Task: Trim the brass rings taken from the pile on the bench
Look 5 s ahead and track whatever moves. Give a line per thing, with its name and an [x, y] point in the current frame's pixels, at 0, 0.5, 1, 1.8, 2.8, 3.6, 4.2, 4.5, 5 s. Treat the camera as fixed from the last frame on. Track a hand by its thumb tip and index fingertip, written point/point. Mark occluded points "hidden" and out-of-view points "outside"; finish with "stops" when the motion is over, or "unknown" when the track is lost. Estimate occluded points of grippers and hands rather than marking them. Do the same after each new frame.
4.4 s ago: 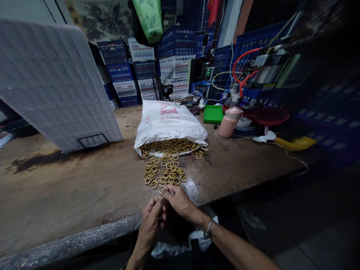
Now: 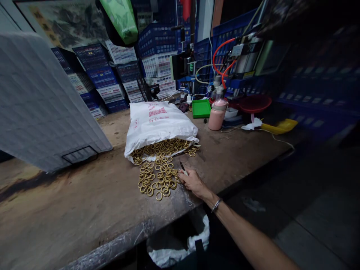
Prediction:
small trimming knife with white-wrapped handle: [183, 169] [185, 167] [167, 161] [162, 154] [161, 160] [184, 179] [184, 184] [179, 195] [180, 201]
pile of brass rings: [158, 178] [158, 178] [164, 177] [165, 178] [164, 183] [160, 180] stops
right hand: [179, 175]/[181, 177] [180, 168]/[181, 172] [170, 165]/[166, 161] [163, 157]/[160, 152] [164, 162]/[159, 160] [184, 182]/[186, 180] [180, 189]/[180, 190] [173, 206]/[173, 204] [172, 204]/[176, 213]

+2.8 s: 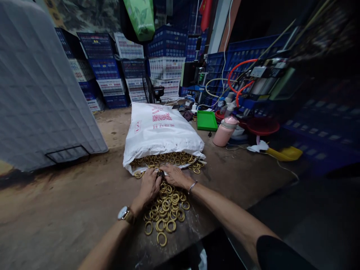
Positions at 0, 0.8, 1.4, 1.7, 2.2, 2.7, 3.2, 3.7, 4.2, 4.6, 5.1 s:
small trimming knife with white-wrapped handle: [163, 173] [188, 201] [191, 210] [186, 226] [187, 235] [189, 235] [181, 252] [184, 225] [182, 212] [181, 213] [183, 217]
small handful of brass rings: hidden hidden [171, 241] [174, 245] [177, 245] [178, 249] [174, 259] outside [169, 250] [163, 228] [169, 218]
left hand: [159, 177]/[161, 174] [164, 251]/[157, 237] [174, 250]/[173, 235] [175, 256]/[179, 245] [180, 249]/[178, 247] [178, 258]/[180, 261] [181, 261]/[178, 262] outside [170, 249]/[172, 243] [173, 225]/[168, 219] [173, 220]/[175, 223]
right hand: [166, 176]/[161, 172] [188, 205]/[189, 202] [185, 217]/[185, 217] [179, 241]/[178, 238] [178, 240]/[181, 250] [183, 236]/[180, 246] [191, 259]/[179, 252] [195, 231]/[187, 224] [187, 217]/[181, 209] [190, 220]/[180, 212] [175, 215]/[175, 220]

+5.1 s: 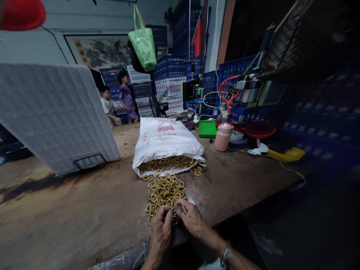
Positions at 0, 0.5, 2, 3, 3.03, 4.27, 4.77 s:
small trimming knife with white-wrapped handle: [183, 208] [180, 204] [190, 197] [184, 201] [186, 202] [179, 214] [180, 209]
small handful of brass rings: [170, 209] [171, 209] [164, 220] [155, 229] [155, 229] [170, 216] [170, 217]
left hand: [173, 210]/[175, 214] [173, 208]/[174, 215] [168, 213]/[168, 221] [155, 215]/[159, 212] [154, 215]/[158, 211] [172, 212]/[171, 220] [175, 219]/[174, 223]
right hand: [176, 206]/[175, 212] [173, 205]/[174, 211] [194, 202]/[189, 200] [181, 204]/[180, 205] [183, 204]/[183, 204] [179, 217]/[174, 214] [173, 210]/[174, 218]

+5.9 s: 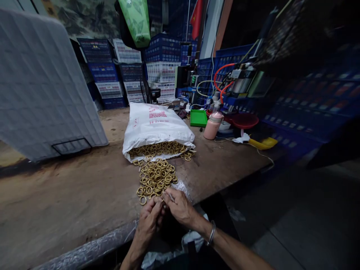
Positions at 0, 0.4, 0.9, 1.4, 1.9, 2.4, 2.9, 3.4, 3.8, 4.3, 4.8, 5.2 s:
small trimming knife with white-wrapped handle: [170, 197] [167, 201] [165, 202] [174, 182] [169, 177] [170, 184] [168, 192] [164, 199] [163, 199] [168, 199] [169, 191] [165, 190]
small handful of brass rings: [161, 200] [159, 200] [159, 203] [158, 219] [153, 216] [159, 198] [158, 198] [158, 200] [157, 202] [145, 222] [151, 207] [156, 192]
left hand: [162, 200]/[162, 207] [161, 198]/[161, 203] [162, 199]/[161, 205] [160, 203]/[165, 209] [154, 199]/[157, 203] [161, 200]/[164, 193] [163, 199]/[162, 202] [160, 198]/[159, 201] [161, 199]/[159, 207] [147, 201]/[150, 208] [154, 195]/[155, 200] [159, 192]/[160, 195]
right hand: [164, 193]/[167, 203] [172, 205]/[165, 202] [171, 204]/[165, 200] [177, 185]/[173, 181] [172, 180]/[170, 177] [165, 192]/[164, 192] [161, 194]/[163, 200] [169, 200]/[164, 201] [170, 199]/[165, 196] [172, 204]/[166, 189] [171, 194]/[166, 192] [161, 192]/[160, 192]

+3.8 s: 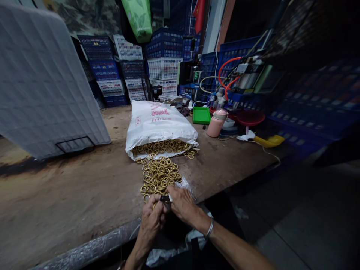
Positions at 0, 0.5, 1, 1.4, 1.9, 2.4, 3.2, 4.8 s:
small trimming knife with white-wrapped handle: [167, 198] [172, 198] [173, 189] [169, 189] [173, 188] [172, 186] [170, 184] [164, 176]
small handful of brass rings: [161, 201] [149, 221] [155, 206] [160, 191] [162, 193] [163, 195] [159, 203] [146, 209]
left hand: [165, 199]/[164, 206] [151, 200]/[154, 206] [158, 194]/[159, 199] [163, 191]/[164, 194] [165, 195]/[168, 197] [165, 194]/[164, 200] [160, 193]/[160, 196] [147, 192]/[151, 196]
right hand: [174, 198]/[169, 194] [176, 203]/[170, 188] [174, 192]/[170, 191] [165, 190]/[164, 191] [166, 189]/[167, 193] [166, 187]/[166, 192] [164, 186]/[165, 191] [170, 178]/[163, 176]

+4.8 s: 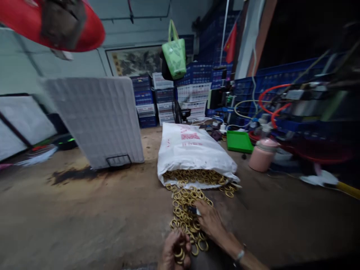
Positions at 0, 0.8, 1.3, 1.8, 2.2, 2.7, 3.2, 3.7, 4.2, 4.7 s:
small trimming knife with white-wrapped handle: [195, 211] [199, 214] [197, 222] [195, 224] [197, 226] [192, 236] [191, 215] [170, 203] [169, 199] [173, 219]
small handful of brass rings: [179, 253] [191, 236] [187, 237] [183, 248] [184, 250] [184, 243] [180, 254] [158, 254] [157, 250] [168, 231]
left hand: [180, 230]/[183, 236] [192, 238]/[194, 238] [186, 230]/[186, 237] [184, 234]/[186, 241] [185, 235]/[186, 241] [184, 233]/[183, 239] [180, 239]/[183, 250] [159, 233]/[164, 232] [161, 232]/[163, 234] [166, 226]/[167, 229]
right hand: [203, 217]/[194, 211] [189, 225]/[192, 230] [185, 222]/[188, 230] [185, 223]/[188, 233] [188, 224]/[189, 236] [202, 249]/[190, 240] [200, 221]/[193, 216] [176, 204]/[175, 202] [174, 202]/[174, 196] [174, 225]/[172, 222]

